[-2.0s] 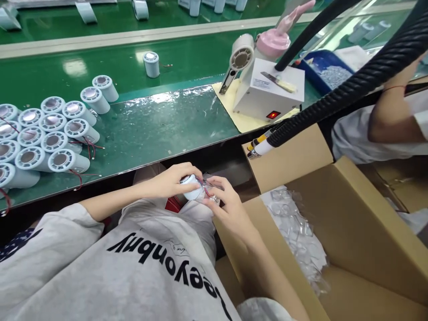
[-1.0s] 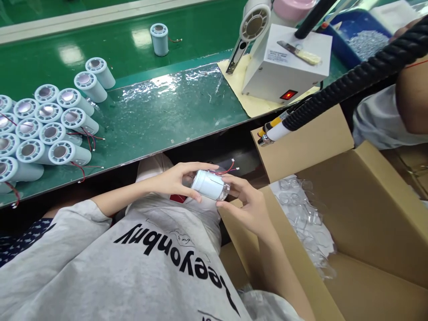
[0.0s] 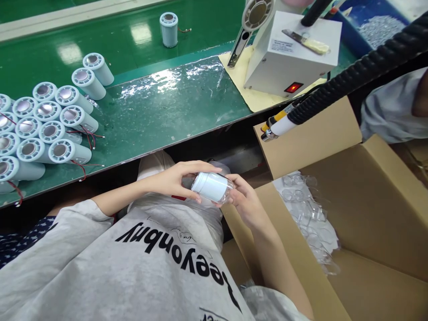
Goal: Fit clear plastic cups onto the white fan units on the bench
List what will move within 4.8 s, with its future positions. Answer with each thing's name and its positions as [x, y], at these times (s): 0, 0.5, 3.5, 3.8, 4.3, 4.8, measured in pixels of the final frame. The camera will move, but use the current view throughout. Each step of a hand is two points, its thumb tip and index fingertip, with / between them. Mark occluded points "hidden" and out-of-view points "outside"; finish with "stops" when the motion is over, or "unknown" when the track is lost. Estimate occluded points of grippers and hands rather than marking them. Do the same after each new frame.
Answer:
pale blue-white fan unit with wires: [211, 185] [210, 188] [154, 35] stops
clear plastic cup: [220, 190] [221, 193] [154, 40] stops
pale blue-white fan unit with wires: [98, 69] [98, 69] [143, 98] [186, 187] [203, 177] [208, 179]
clear plastic cup: hidden hidden hidden [215, 170] [219, 184] [220, 183]
left hand: [203, 208]/[225, 174] [201, 209]/[225, 176] [136, 89]/[149, 96] [205, 177]/[201, 180] [211, 194]/[216, 170] [207, 191]/[218, 166]
right hand: [227, 188]/[221, 181] [232, 177]/[212, 190] unknown

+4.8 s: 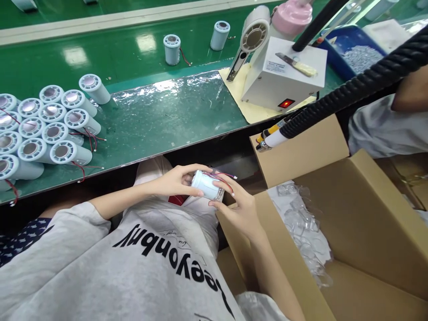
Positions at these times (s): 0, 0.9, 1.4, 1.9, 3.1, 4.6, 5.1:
pale blue-white fan unit with wires: [205, 185] [208, 193] [208, 195] [208, 198] [206, 190] hidden hidden
clear plastic cup: [217, 189] [218, 197] [218, 199] [219, 203] [231, 202] hidden hidden
left hand: [205, 197]/[215, 173] [201, 210]/[225, 182] [200, 211]/[224, 184] [199, 215]/[225, 183] [200, 207]/[214, 179] unknown
right hand: [209, 199]/[211, 184] [218, 202]/[218, 186] [227, 188]/[216, 189] [227, 198]/[219, 194] [244, 201]/[232, 197] unknown

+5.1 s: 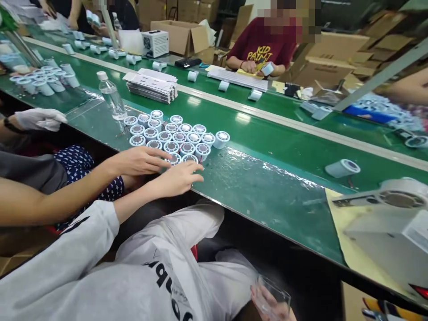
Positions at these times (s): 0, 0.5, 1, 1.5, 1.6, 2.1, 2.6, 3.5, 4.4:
clear plastic cup: hidden [265, 288] [259, 259] [265, 275] [260, 274] [262, 276] [262, 285] [256, 286] [321, 303]
pale blue-white fan unit with wires: [190, 162] [206, 178] [239, 249] [251, 253] [248, 257] [255, 262] [260, 273] [258, 275] [339, 304]
left hand: [190, 182]/[200, 185] [210, 177]/[209, 172] [247, 251]/[245, 253] [248, 277]/[256, 253] [238, 273]/[254, 256] [247, 277]/[261, 250] [242, 285]/[274, 269] [237, 284]/[272, 273] [346, 315]/[349, 299]

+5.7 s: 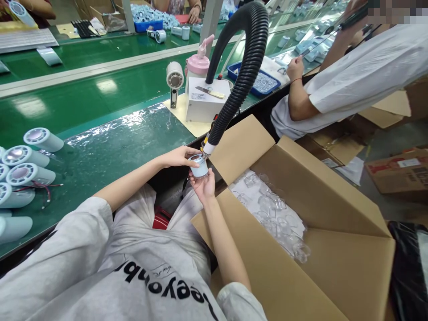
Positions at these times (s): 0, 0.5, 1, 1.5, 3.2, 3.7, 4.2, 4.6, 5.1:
clear plastic cup: [199, 169] [195, 195] [189, 210] [185, 214] [96, 106] [99, 108] stops
pale blue-white fan unit with wires: [198, 165] [188, 191] [181, 209] [180, 214] [95, 102] [98, 105] stops
pale blue-white fan unit with wires: [43, 139] [43, 139] [43, 139] [43, 139] hidden [48, 149] [128, 192] [154, 201] [163, 202]
clear plastic cup: hidden hidden hidden hidden hidden hidden [194, 204] [179, 203] [176, 203]
left hand: [202, 169]/[207, 158] [180, 207]/[190, 179] [177, 227]/[187, 195] [171, 233]/[187, 195] [108, 104]/[89, 93] [74, 140]/[51, 141] [132, 172]/[145, 187] [166, 202]/[167, 195] [168, 216]/[174, 189]
right hand: [208, 163]/[195, 165] [200, 181]/[193, 192] [197, 215]/[187, 199] [186, 227]/[185, 204] unknown

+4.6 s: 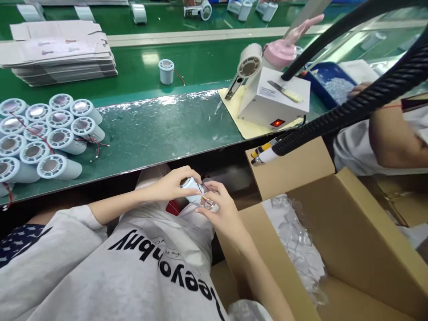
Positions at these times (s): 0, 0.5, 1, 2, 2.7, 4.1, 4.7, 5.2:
pale blue-white fan unit with wires: [192, 189] [201, 193] [201, 201] [203, 206] [201, 200] hidden [146, 72] [146, 72]
clear plastic cup: [209, 198] [211, 198] [211, 205] [213, 212] [209, 204] hidden [146, 75] [146, 75]
pale blue-white fan unit with wires: hidden hidden hidden hidden [113, 114] [113, 114] [105, 121] [144, 165]
left hand: [200, 193]/[201, 186] [199, 208]/[209, 183] [196, 218]/[215, 191] [194, 222]/[215, 197] [197, 214]/[208, 187] unknown
right hand: [198, 204]/[198, 204] [207, 205]/[208, 199] [207, 216]/[211, 197] [220, 197]/[210, 204] [201, 223]/[210, 198] [263, 203]/[266, 195] unknown

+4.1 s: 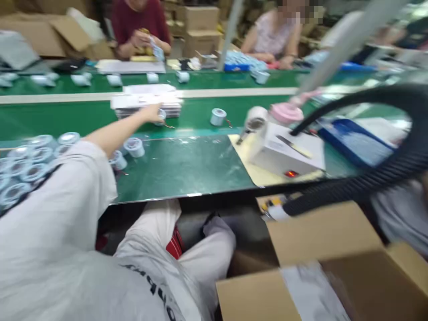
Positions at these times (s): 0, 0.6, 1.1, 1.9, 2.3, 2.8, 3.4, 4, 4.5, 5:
pale blue-white fan unit with wires: [134, 147] [129, 153] [147, 203] [175, 242] [185, 240] [190, 244] [188, 255] [188, 255] [189, 258] [188, 262]
clear plastic cup: hidden hidden [242, 270] [199, 252] [201, 248] [203, 248] [203, 259] [204, 260] [204, 264] [202, 270]

